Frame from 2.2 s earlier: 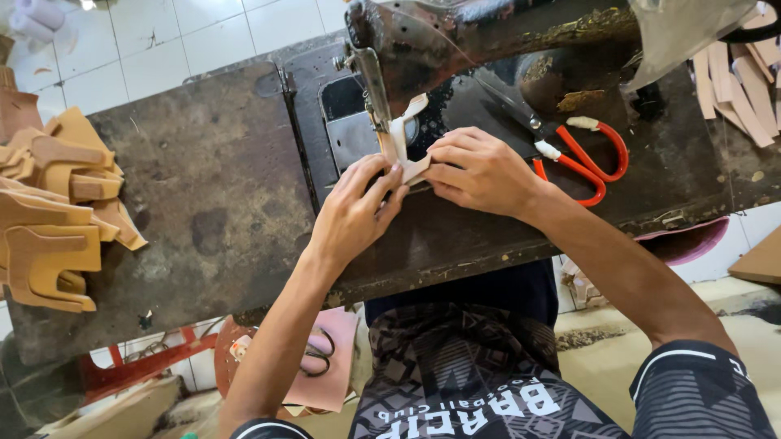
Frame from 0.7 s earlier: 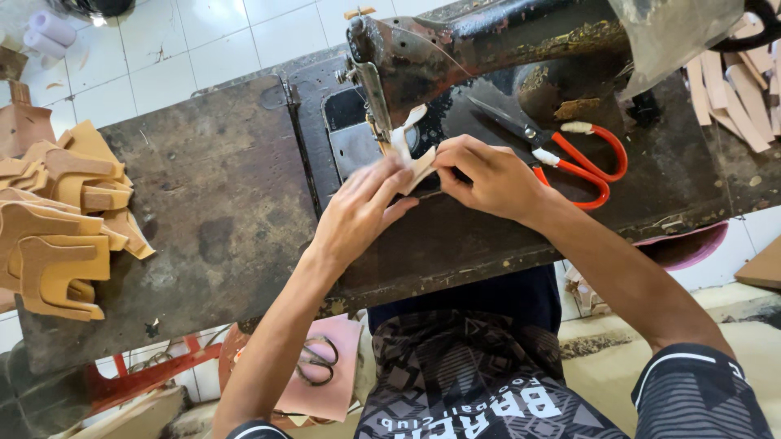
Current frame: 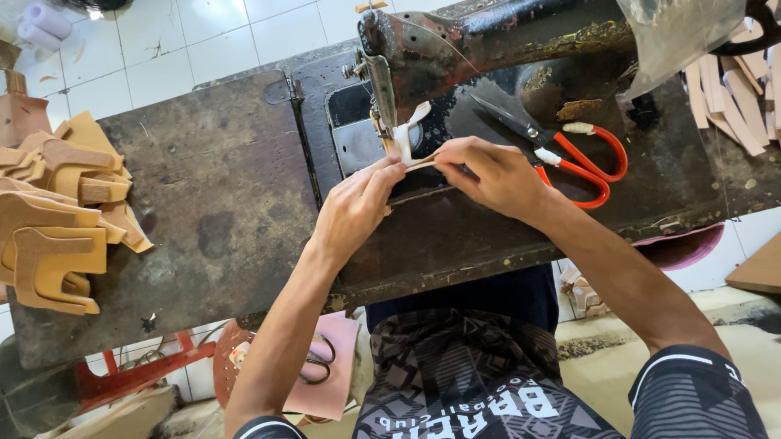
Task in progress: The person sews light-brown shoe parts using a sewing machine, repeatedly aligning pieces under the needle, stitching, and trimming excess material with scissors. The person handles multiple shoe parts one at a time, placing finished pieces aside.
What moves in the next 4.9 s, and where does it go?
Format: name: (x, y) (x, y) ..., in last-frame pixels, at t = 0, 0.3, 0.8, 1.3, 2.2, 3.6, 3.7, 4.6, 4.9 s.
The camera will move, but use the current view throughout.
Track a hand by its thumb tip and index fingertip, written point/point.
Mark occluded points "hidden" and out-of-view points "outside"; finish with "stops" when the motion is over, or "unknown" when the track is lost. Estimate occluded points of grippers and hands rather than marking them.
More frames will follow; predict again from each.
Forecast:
light-brown U-shaped shoe part: (402, 146) (400, 157) (400, 155) (400, 153) (406, 145) (410, 123) (408, 126) (393, 149) (390, 147)
left hand: (392, 188)/(396, 169) (398, 208)/(400, 192) (403, 203)/(409, 182) (401, 205)/(413, 179) (393, 185)/(409, 157) (393, 165)/(387, 156) (395, 163)/(387, 155) (388, 160)/(375, 136) (382, 152)/(375, 122)
right hand: (442, 172)/(444, 161) (448, 194)/(440, 179) (448, 195)/(441, 183) (449, 195)/(441, 181) (444, 180)/(436, 164) (428, 199)/(404, 177) (428, 199)/(403, 177) (412, 111)/(429, 124) (418, 109)/(420, 115)

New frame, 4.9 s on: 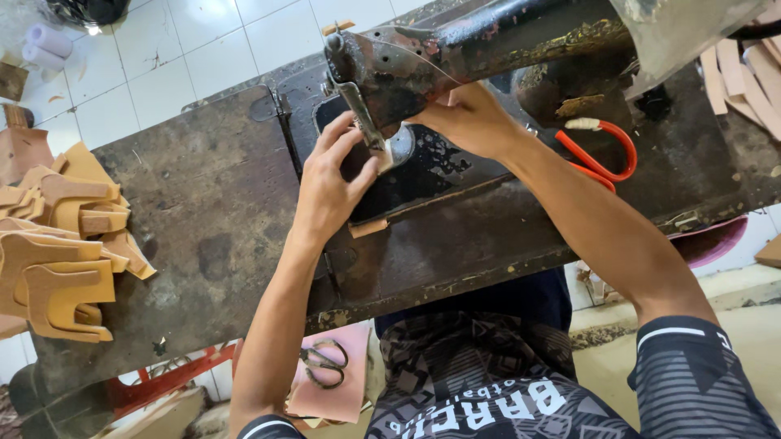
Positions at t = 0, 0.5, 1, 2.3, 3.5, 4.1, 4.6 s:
light-brown U-shaped shoe part: (383, 156) (333, 133) (333, 182) (317, 124) (332, 132) (340, 169) (351, 148)
black sewing machine handwheel: (757, 22) (757, 22) (757, 22) (757, 22) (757, 22) (757, 22) outside
left hand: (376, 161)/(366, 131) (370, 176)/(358, 158) (396, 180)/(378, 178) (370, 155)/(358, 147) (314, 131)/(278, 102) (313, 177)/(277, 142) (375, 175)/(380, 151)
right hand: (410, 114)/(413, 118) (406, 124)/(395, 109) (405, 121)/(389, 108) (403, 122)/(386, 115) (411, 111)/(404, 114) (418, 125)/(404, 105) outside

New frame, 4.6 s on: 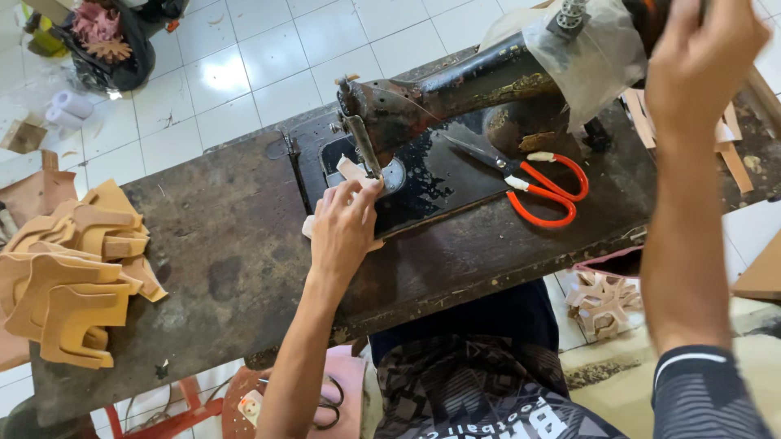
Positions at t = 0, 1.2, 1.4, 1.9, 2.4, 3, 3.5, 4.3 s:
light-brown U-shaped shoe part: (351, 180) (350, 180) (356, 178) (351, 211) stops
light-brown strap with rounded tip: hidden (626, 113) (684, 133) (423, 233) (428, 253) (441, 284) (360, 359) (431, 328)
black sewing machine handwheel: (669, 18) (666, 58) stops
left hand: (372, 204)/(376, 183) (365, 203)/(366, 189) (365, 199)/(364, 188) (420, 225)/(419, 214) (419, 231)/(418, 226) (427, 258)/(418, 256) (339, 352)/(336, 345) (434, 347)/(426, 339)
right hand: (694, 25)/(706, 3) (628, 130)/(641, 120) (683, 125)/(694, 119) (423, 260)/(431, 247) (430, 236)/(434, 223) (423, 261)/(431, 254) (337, 347)/(330, 346) (476, 264)/(477, 248)

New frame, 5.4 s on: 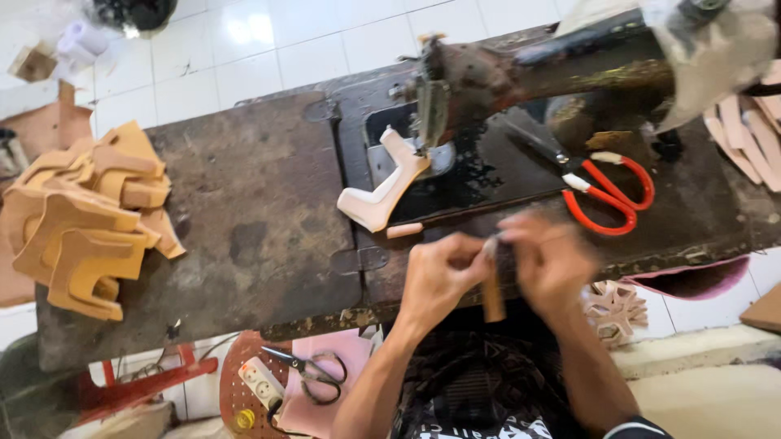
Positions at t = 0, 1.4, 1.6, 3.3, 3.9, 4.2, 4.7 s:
light-brown U-shaped shoe part: (390, 189) (399, 153) (399, 157) (392, 152) (396, 137) (397, 135) (407, 204)
light-brown strap with rounded tip: (492, 288) (505, 251) stops
small white velcro tab: hidden (442, 173) (427, 170) (425, 161) (416, 161) hidden hidden
left hand: (489, 261)/(484, 255) (419, 196)/(429, 167) (419, 198)/(421, 179) (416, 196)/(427, 160) (402, 181)/(415, 165) (399, 182)/(411, 164) (424, 189)/(415, 171)
right hand: (519, 217)/(512, 221) (452, 167)/(449, 164) (438, 163)/(444, 161) unknown

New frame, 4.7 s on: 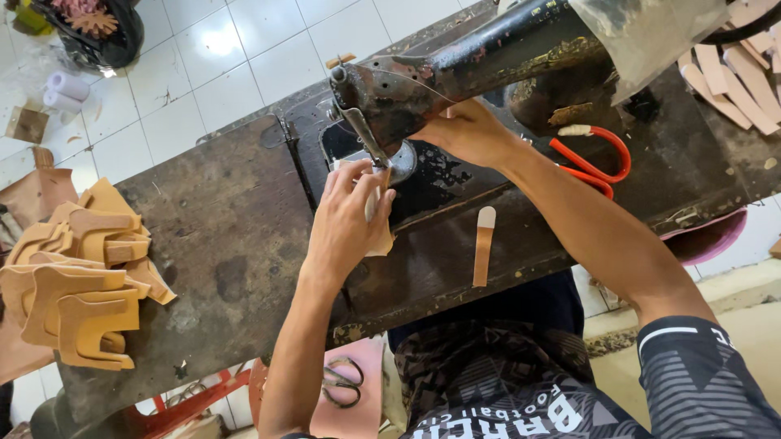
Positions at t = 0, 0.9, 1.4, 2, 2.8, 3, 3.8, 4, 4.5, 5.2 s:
light-brown U-shaped shoe part: (378, 213) (424, 189) (422, 170) (403, 152) (326, 143) (348, 173) (387, 214) (390, 214) (426, 184) (429, 171)
left hand: (393, 196)/(380, 179) (377, 181)/(371, 166) (380, 189)/(363, 170) (390, 199)/(366, 196) (373, 182)/(365, 159) (379, 196)/(369, 171) (385, 189)/(374, 175) (368, 172)/(364, 165) (380, 182)/(369, 177) (383, 177)/(362, 184)

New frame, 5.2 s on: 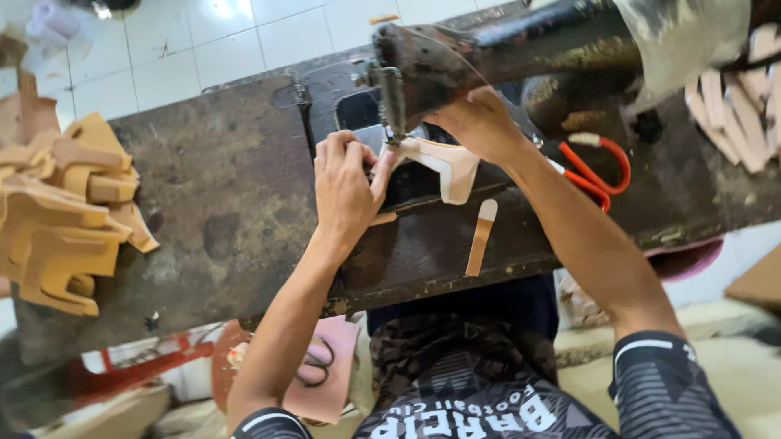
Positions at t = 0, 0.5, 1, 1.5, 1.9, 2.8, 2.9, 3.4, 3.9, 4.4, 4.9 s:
light-brown U-shaped shoe part: (437, 159) (431, 164) (402, 197) (378, 175) (367, 157) (359, 153) (360, 154) (359, 154) (357, 148) (350, 125) (346, 121)
light-brown strap with rounded tip: (481, 238) (481, 238) (481, 238) (481, 238) (492, 239) (440, 134) (440, 135) (439, 135) (439, 139) (432, 136) (430, 132)
small white velcro tab: hidden (386, 147) (363, 176) (336, 147) (335, 146) (331, 142) (331, 142) (331, 142) (332, 135) (336, 107) (330, 104)
black sewing machine handwheel: (757, 37) (757, 37) outside (779, 4) (779, 4) (779, 4) (779, 4) (779, 4) (779, 4) (761, 6) (772, 7)
left hand: (391, 157)/(369, 161) (386, 164)/(372, 173) (360, 193)/(350, 205) (335, 159)/(327, 167) (398, 165)/(392, 147) (408, 188)/(398, 176) (408, 188)/(399, 176) (407, 188)/(399, 179) (398, 191)/(405, 158) (389, 177)/(398, 146) (388, 176)/(397, 144)
right hand: (429, 102)/(408, 92) (430, 92)/(427, 65) outside (564, 182)/(583, 163) (504, 258)/(494, 226) (423, 148)/(425, 141) (422, 148)/(424, 142) (420, 148)/(422, 142) (426, 149)/(430, 137) outside unknown

